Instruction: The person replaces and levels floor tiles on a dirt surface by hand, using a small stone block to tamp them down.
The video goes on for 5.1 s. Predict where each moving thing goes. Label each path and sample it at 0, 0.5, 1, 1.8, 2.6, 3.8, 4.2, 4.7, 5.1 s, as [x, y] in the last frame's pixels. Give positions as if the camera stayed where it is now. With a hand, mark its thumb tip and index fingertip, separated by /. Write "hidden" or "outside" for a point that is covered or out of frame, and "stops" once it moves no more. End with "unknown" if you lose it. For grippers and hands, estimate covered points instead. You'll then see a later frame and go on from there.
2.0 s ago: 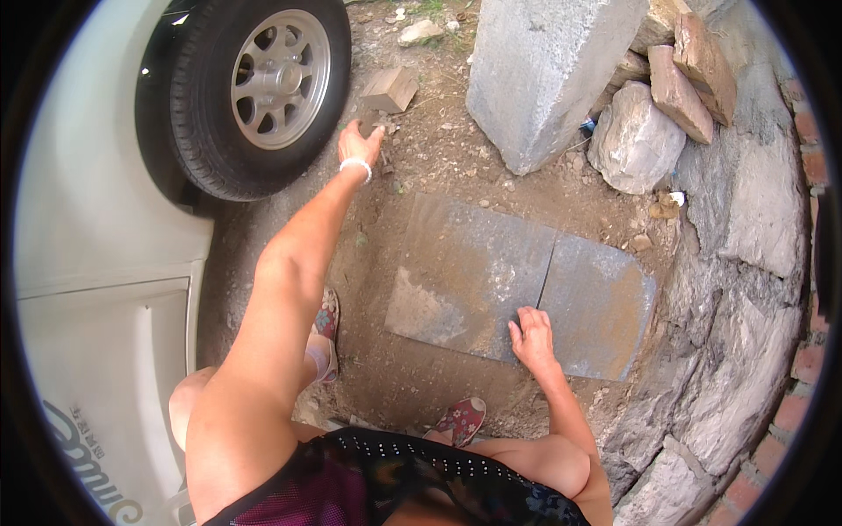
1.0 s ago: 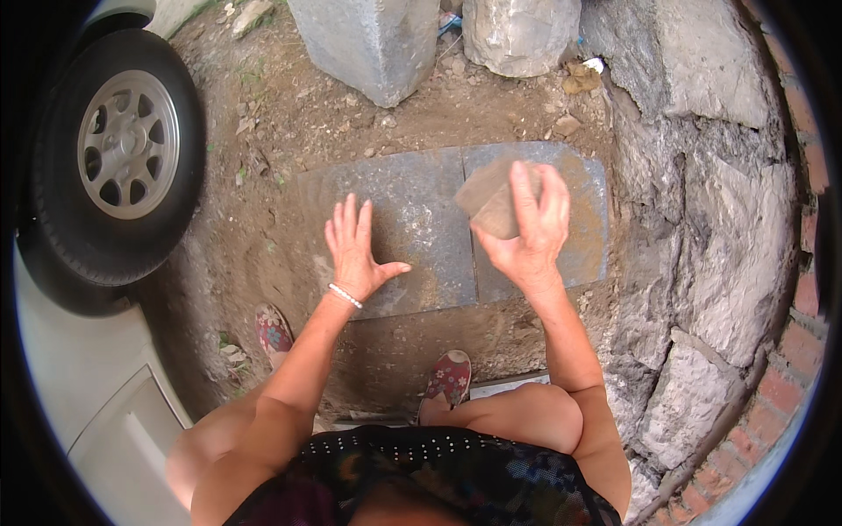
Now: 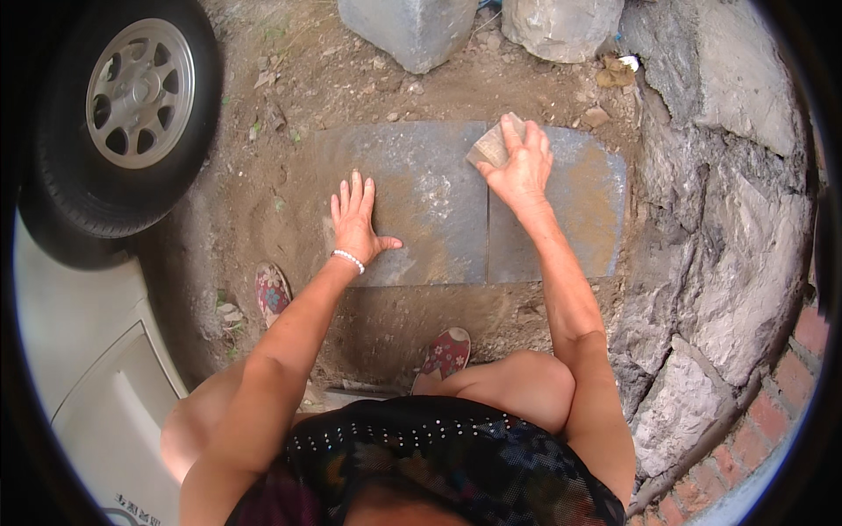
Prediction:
small tan block: [496, 145] [457, 230] [449, 248] [460, 250] [453, 252] [452, 254] [430, 260] [489, 320] [524, 356]
right hand: [484, 166]/[503, 121] [454, 253]/[452, 207] [457, 270]/[441, 224] [470, 275]/[466, 222] [461, 272]/[463, 221] [456, 273]/[469, 223] [421, 275]/[441, 233] [483, 339]/[498, 293] [534, 367]/[523, 324]

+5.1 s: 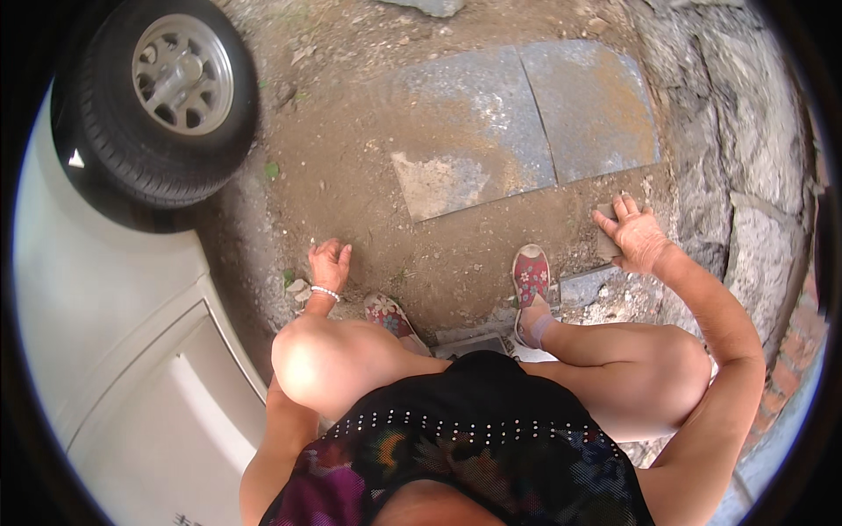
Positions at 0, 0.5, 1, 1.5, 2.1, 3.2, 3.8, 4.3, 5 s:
small tan block: [613, 241] [505, 152] [410, 147] [432, 222] [510, 290] [598, 194] [458, 263] [500, 282] [383, 305]
left hand: [348, 249]/[341, 249] [362, 402]/[365, 399] [308, 347]/[299, 336] [339, 301]/[312, 251] unknown
right hand: [625, 253]/[602, 209] [512, 173]/[495, 124] [418, 177]/[400, 128] [439, 253]/[418, 206] [501, 312]/[519, 257] [583, 200]/[613, 179] [466, 279]/[453, 242] [512, 302]/[484, 273] [400, 323]/[366, 304]

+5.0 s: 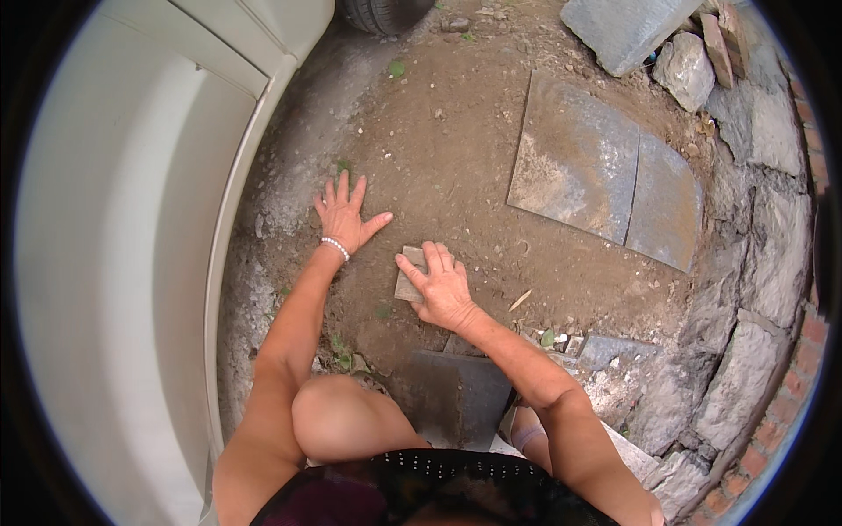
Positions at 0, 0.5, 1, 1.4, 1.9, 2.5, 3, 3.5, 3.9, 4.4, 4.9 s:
small tan block: [413, 274] [409, 261] [400, 294] [467, 250] [421, 275] [482, 234] [465, 223] [465, 223] [459, 229] [453, 188] [528, 242]
small dark stone: [454, 24] [454, 24] [454, 24] [454, 24] [454, 24] [454, 24] [454, 24] [489, 5] hidden hidden hidden
left hand: [388, 215]/[362, 176] [350, 248]/[337, 221] [370, 306]/[356, 277] [386, 256]/[377, 222] [353, 295]/[340, 268] [363, 306]/[343, 281] [382, 169]/[354, 144] [382, 173]/[353, 146] [381, 169]/[352, 143] [392, 182]/[368, 146] [362, 315]/[347, 320]
right hand: [419, 304]/[402, 258] [403, 287]/[406, 236] [402, 320]/[392, 276] [449, 274]/[476, 229] [416, 306]/[413, 258] [475, 260]/[485, 208] [446, 52]/[459, 23] [489, 14]/outside [459, 278]/[464, 219] [442, 216]/[461, 168] [528, 278]/[536, 225]

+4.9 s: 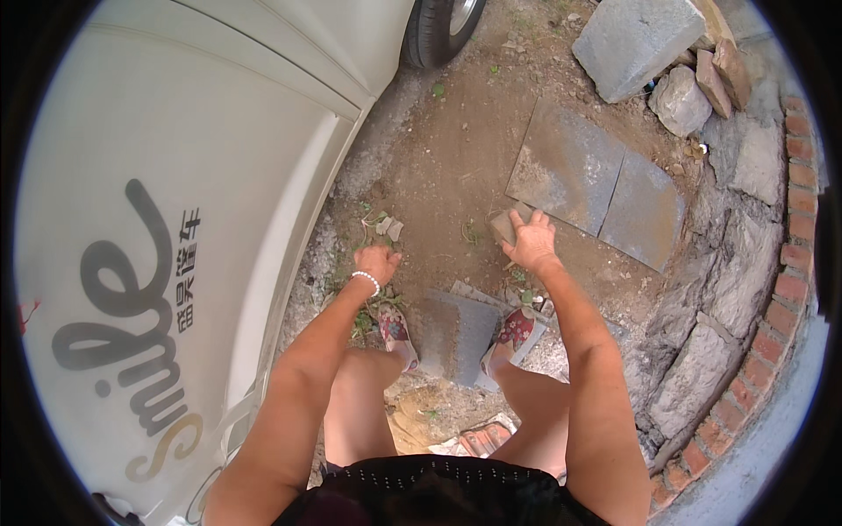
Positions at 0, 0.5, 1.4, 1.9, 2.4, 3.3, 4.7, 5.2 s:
small tan block: [512, 224] [606, 398] hidden hidden hidden hidden hidden hidden
left hand: [398, 256]/[387, 259] [330, 516]/[326, 517] outside [573, 523]/[578, 515] [571, 482]/[581, 474] [402, 525]/[410, 519] [335, 518]/[333, 512] outside
right hand: [507, 246]/[517, 212] [597, 405]/[608, 395] [496, 380]/[513, 357] [270, 474]/[271, 445] [245, 473]/[243, 458] [269, 510]/[266, 505] outside outside

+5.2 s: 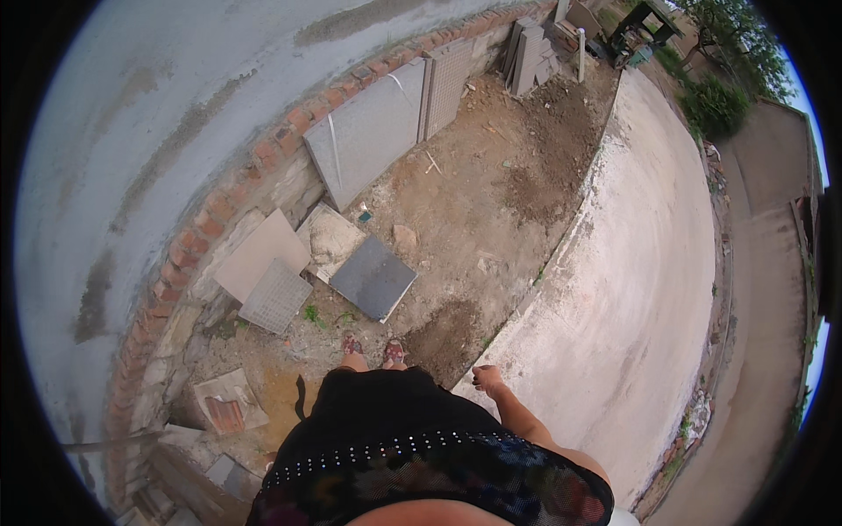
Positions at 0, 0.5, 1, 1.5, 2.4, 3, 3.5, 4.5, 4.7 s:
left hand: [282, 447]/[279, 448] [282, 361]/[278, 358] [350, 340]/[341, 340] [426, 239]/[422, 252] [585, 325]/[584, 330] [528, 380]/[530, 378] [497, 398]/[503, 397] [374, 523]/[378, 520] [414, 517]/[420, 518]
right hand: [472, 372]/[472, 373] [497, 356]/[497, 361] [548, 308]/[546, 312] [573, 281]/[573, 286] [507, 183]/[510, 182] [422, 238]/[426, 235] [273, 360]/[277, 356] [84, 424]/[78, 401] [81, 429]/[79, 413]

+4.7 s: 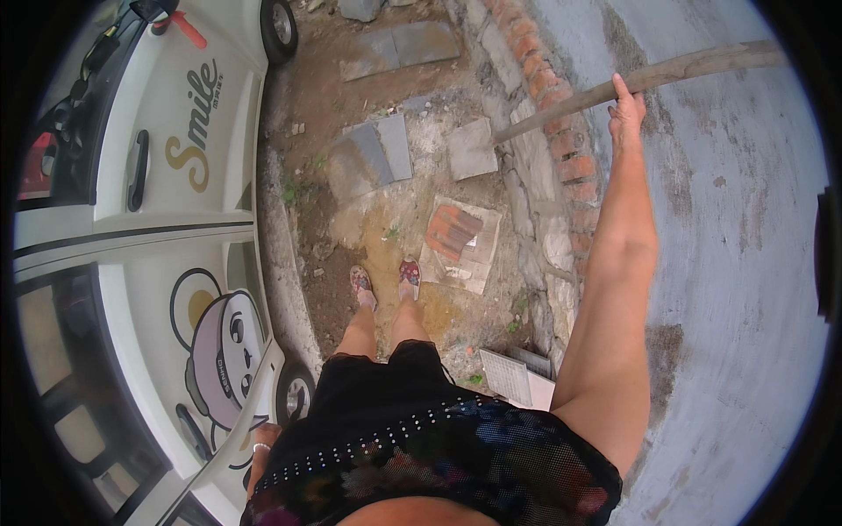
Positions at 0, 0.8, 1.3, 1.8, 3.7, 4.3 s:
long-handled shovel: [553, 113] [574, 315] [573, 338] [567, 356] stops
dark gray square tile: [359, 160] [359, 160] [359, 160] [359, 160] [362, 161] [442, 133]
left hand: [280, 431]/[277, 433] [248, 272]/[248, 276] [248, 309]/[246, 311] [241, 282]/[241, 286] [348, 152]/[335, 145] [430, 133]/[420, 115]
right hand: [614, 74]/[622, 82] [647, 357]/[651, 353] [638, 357]/[639, 355] [505, 306]/[504, 312] [371, 148]/[378, 152] [458, 141]/[467, 143]

